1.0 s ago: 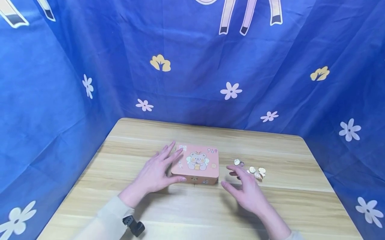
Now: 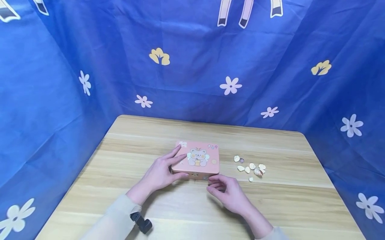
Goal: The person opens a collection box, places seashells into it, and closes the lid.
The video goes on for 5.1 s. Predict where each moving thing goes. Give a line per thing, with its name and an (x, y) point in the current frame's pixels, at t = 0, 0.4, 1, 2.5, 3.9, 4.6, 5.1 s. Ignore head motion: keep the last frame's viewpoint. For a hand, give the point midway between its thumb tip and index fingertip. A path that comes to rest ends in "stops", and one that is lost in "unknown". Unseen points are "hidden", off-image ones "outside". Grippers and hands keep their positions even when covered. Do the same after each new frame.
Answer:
left hand: (176, 166) (177, 165) (177, 164) (178, 165) (178, 165) (178, 163) (176, 156)
right hand: (197, 186) (192, 183) (188, 182) (185, 183) (184, 180) (184, 179) (185, 174)

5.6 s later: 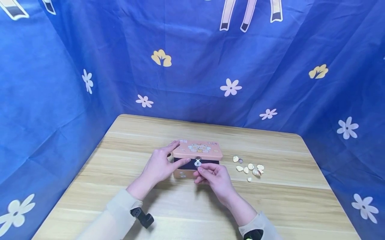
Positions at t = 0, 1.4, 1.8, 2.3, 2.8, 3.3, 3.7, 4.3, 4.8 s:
pink tin box with hinged lid: (197, 159) (197, 159) (197, 158) (198, 155) (198, 152) (198, 152) stops
left hand: (174, 150) (172, 139) (173, 137) (174, 136) (173, 134) (173, 133) stops
right hand: (187, 170) (207, 148) (206, 145) (205, 141) (204, 136) stops

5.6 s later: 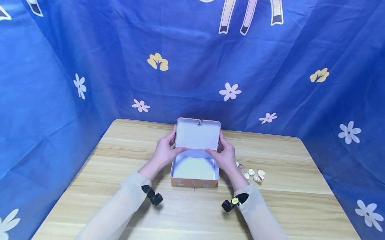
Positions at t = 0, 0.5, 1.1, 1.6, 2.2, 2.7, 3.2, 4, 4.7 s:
left hand: (171, 136) (171, 136) (172, 137) (173, 138) (172, 139) (172, 139) (171, 139) (171, 154) (170, 165)
right hand: (203, 140) (203, 139) (202, 141) (202, 142) (202, 143) (202, 143) (201, 143) (209, 149) (221, 160)

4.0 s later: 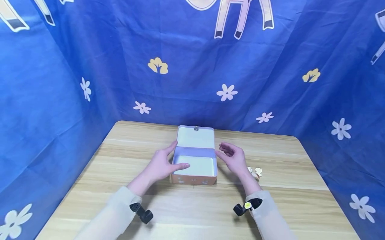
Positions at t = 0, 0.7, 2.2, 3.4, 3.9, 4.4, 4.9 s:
white oval seashell: (259, 174) (259, 174) (259, 174) (259, 174) (258, 168) stops
left hand: (172, 152) (171, 163) stops
right hand: (208, 148) (219, 157) (249, 168) (252, 169) (249, 168) stops

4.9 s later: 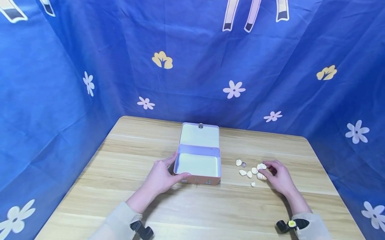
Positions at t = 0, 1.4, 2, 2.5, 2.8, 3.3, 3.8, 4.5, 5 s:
white oval seashell: (263, 167) (266, 162) (241, 153) (219, 151) (209, 154) (201, 155) (200, 156) (198, 160) (198, 160)
right hand: (252, 167) (254, 163) (230, 154) (207, 152) (196, 154) (188, 156) (187, 158) (191, 155) (211, 156)

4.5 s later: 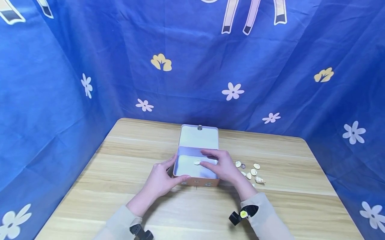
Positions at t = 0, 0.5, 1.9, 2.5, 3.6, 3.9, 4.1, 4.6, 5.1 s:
cream spiral seashell: (260, 180) hidden (260, 180) (261, 178) (247, 155) (234, 152) (227, 152) (211, 151) (198, 153)
right hand: (191, 157) (211, 158) (250, 179) (247, 179) (233, 156) (220, 153) (213, 153) (197, 153) (184, 155)

